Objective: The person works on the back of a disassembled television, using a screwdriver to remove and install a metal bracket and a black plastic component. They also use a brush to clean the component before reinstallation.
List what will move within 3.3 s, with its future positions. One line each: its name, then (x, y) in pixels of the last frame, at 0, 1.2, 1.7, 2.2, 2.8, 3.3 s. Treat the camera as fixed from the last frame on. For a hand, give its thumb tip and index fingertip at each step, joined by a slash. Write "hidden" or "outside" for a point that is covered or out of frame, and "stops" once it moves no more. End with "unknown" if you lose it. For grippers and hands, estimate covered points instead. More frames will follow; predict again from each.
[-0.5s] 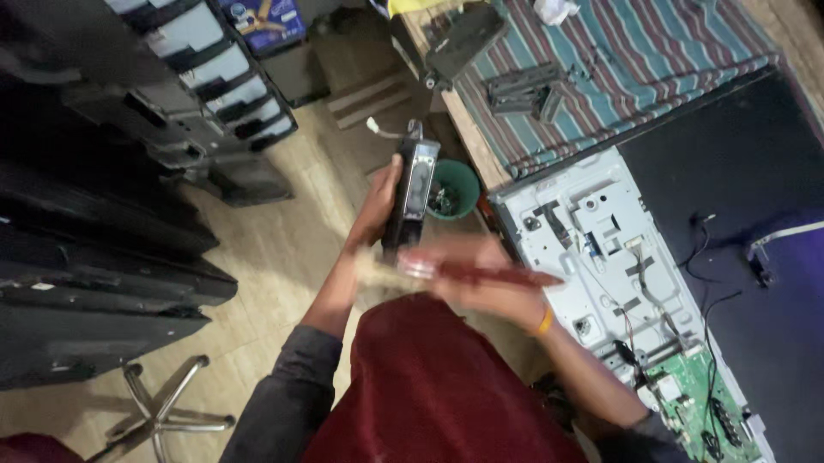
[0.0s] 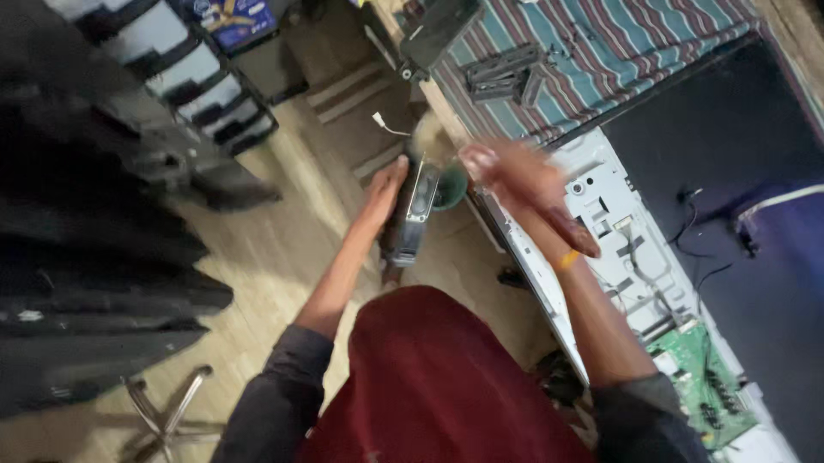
black plastic speaker module: (416, 199) (580, 276) (587, 308) (555, 291) outside outside
paintbrush with red handle: (487, 170) (731, 287) stops
left hand: (404, 158)/(422, 176) (592, 285)/(589, 246) (587, 276)/(607, 283) (552, 231)/(558, 246) outside/(713, 461) outside
right hand: (463, 170)/(459, 146) (638, 323)/(636, 301) (581, 361)/(609, 327) (551, 340)/(590, 308) outside outside

